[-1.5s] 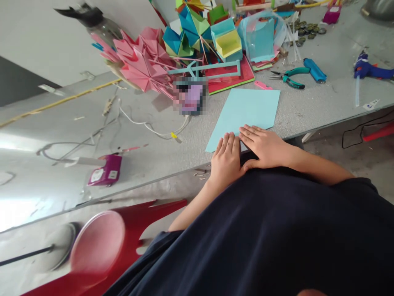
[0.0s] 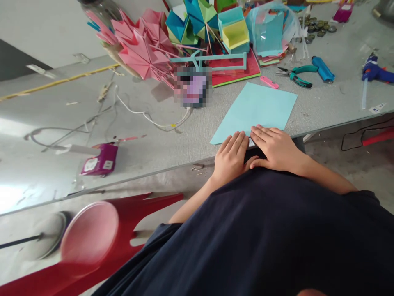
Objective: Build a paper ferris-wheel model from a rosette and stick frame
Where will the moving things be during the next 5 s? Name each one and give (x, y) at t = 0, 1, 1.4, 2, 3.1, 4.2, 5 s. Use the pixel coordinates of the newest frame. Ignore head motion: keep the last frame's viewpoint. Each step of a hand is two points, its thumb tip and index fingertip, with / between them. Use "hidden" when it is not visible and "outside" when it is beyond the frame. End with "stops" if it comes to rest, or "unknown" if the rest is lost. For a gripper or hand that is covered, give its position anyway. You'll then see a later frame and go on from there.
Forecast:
left hand: (254, 155)/(247, 137) (255, 154)/(245, 124) (253, 149)/(245, 124) (259, 155)/(249, 132) (252, 147)/(250, 127) (259, 154)/(249, 130) (257, 148)/(245, 118)
right hand: (246, 166)/(247, 134) (245, 157)/(245, 123) (245, 156)/(247, 122) (249, 158)/(245, 129) (244, 154)/(244, 121) (248, 162)/(248, 128) (243, 152)/(245, 117)

